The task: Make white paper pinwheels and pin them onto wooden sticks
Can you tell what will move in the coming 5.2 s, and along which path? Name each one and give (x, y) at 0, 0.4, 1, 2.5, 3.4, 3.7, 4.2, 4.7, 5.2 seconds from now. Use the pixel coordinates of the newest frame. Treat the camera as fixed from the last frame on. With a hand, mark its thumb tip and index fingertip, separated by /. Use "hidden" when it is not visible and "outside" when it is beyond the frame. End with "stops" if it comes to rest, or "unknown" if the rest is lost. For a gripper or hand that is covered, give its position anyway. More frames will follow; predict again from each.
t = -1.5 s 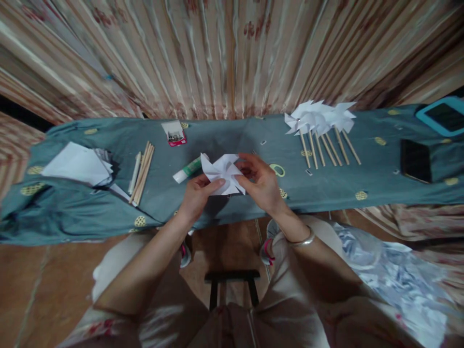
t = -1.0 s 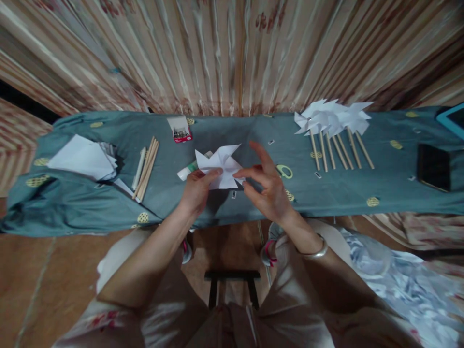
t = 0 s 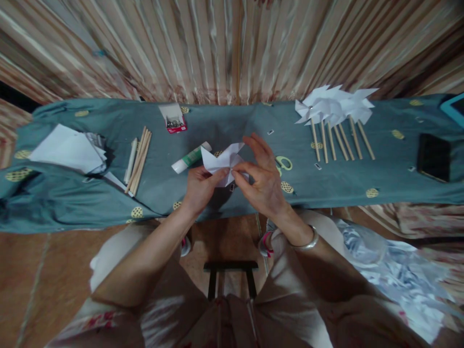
white paper pinwheel: (225, 165) (225, 166) (225, 166) (226, 170) (205, 156) (195, 155) (186, 154) (181, 155) (181, 154)
left hand: (231, 169)/(227, 166) (231, 171)/(228, 168) (230, 170)/(227, 167) (230, 174)/(226, 172) (207, 160)/(206, 158) (197, 160)/(197, 158) (186, 158)/(188, 157) (181, 156)/(184, 156) (181, 157)/(184, 156)
right hand: (235, 171)/(230, 175) (234, 171)/(232, 175) (233, 171)/(230, 171) (226, 172)/(233, 160) (239, 153)/(239, 156) (220, 151)/(221, 152) (176, 122)/(173, 124) stops

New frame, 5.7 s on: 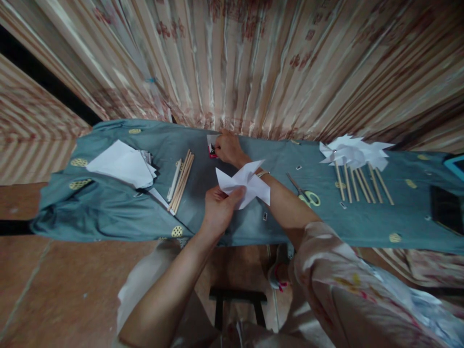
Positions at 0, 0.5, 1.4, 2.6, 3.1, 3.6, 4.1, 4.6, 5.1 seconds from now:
white paper pinwheel: (244, 185) (244, 185) (252, 184) (274, 187) stops
silver thumbtack: hidden hidden (268, 200) (279, 194) stops
left hand: (246, 189)/(244, 186) (246, 190)/(244, 186) (255, 188)/(251, 184) (283, 192)/(275, 191) (283, 194)/(276, 193) stops

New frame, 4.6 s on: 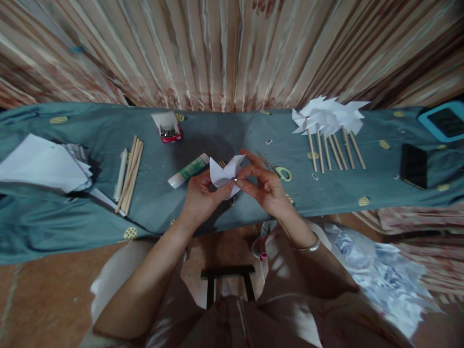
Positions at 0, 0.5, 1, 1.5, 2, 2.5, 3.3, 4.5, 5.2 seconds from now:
right hand: (236, 181)/(238, 184) (235, 180)/(240, 176) (233, 184)/(231, 179) stops

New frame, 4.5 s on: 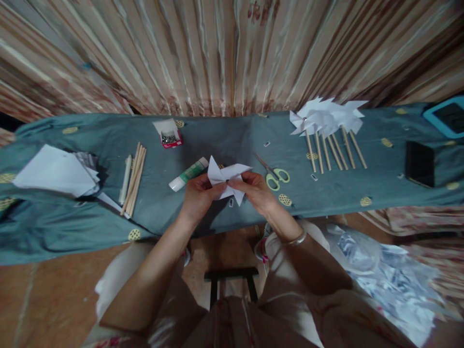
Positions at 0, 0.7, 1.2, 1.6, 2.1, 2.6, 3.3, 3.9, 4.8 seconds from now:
white paper pinwheel: (227, 181) (226, 181) (226, 180) (230, 177) (230, 177) (233, 177) (249, 192) (243, 222) (239, 216)
silver thumbtack: (227, 182) (226, 182) (226, 180) (230, 177) (230, 177) (233, 177) (250, 193) hidden hidden
wooden stick: hidden hidden hidden hidden hidden hidden (230, 231) (238, 232) (241, 235)
left hand: (230, 185)/(226, 178) (230, 186)/(226, 179) (230, 186)/(225, 177) (204, 176)/(199, 171) (146, 170)/(147, 166) (139, 174)/(139, 173) (237, 228)/(233, 226) (241, 235)/(237, 234) (238, 235)/(237, 240)
right hand: (226, 183)/(228, 180) (226, 182)/(228, 180) (227, 180)/(227, 179) (230, 177)/(232, 179) (231, 178)/(232, 177) (235, 179)/(235, 177) (253, 194)/(249, 190) (247, 221)/(244, 221) (247, 218)/(242, 213)

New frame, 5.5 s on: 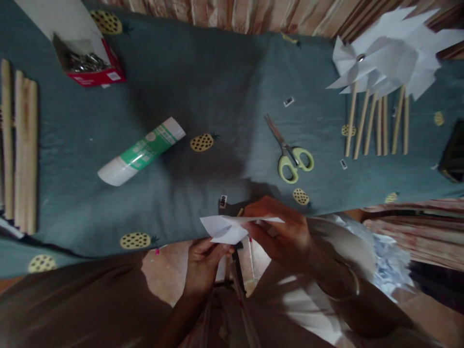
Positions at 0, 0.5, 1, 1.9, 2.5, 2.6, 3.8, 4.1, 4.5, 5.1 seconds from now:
white paper pinwheel: (235, 227) (233, 215) (233, 214) (233, 210) (232, 209) (233, 208) (236, 202) (270, 115) (279, 89) (254, 65)
silver thumbtack: hidden (236, 212) hidden hidden hidden hidden (237, 206) (270, 115) (276, 90) (253, 66)
wooden stick: (231, 244) (227, 258) (234, 266) (237, 268) (237, 267) (236, 265) (235, 271) (254, 212) (259, 179) (247, 165)
left hand: (231, 243)/(229, 249) (238, 249)/(231, 244) (245, 261)/(235, 242) (248, 259)/(237, 245) (247, 259)/(237, 245) (246, 257)/(236, 243) (251, 272)/(243, 252) (273, 212)/(262, 197) (279, 183)/(263, 169) (267, 166)/(251, 157)
right hand: (246, 225)/(240, 223) (241, 215)/(236, 215) unknown

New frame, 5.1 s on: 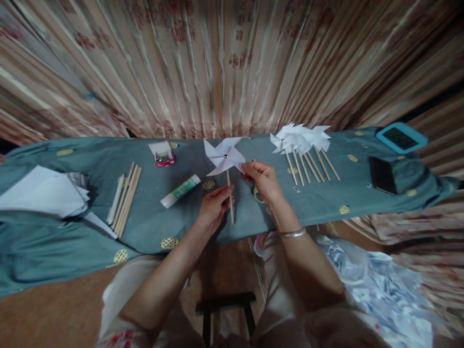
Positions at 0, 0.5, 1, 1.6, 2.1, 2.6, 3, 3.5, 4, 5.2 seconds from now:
white paper pinwheel: (225, 157) (224, 154) (225, 155) (225, 155) (235, 160) (230, 157) (228, 155) (228, 155) (229, 155) (236, 158)
silver thumbtack: (225, 157) (224, 154) (225, 155) (225, 155) (236, 160) (230, 157) (227, 155) (228, 155) (229, 155) (236, 158)
right hand: (239, 165)/(242, 171) (233, 167)/(238, 176) (232, 169)/(237, 178) (244, 163)/(248, 179) (253, 157)/(255, 163) (246, 161)/(249, 169) (238, 166)/(243, 173) (231, 171)/(238, 177) (227, 173)/(233, 180) (251, 160)/(253, 166)

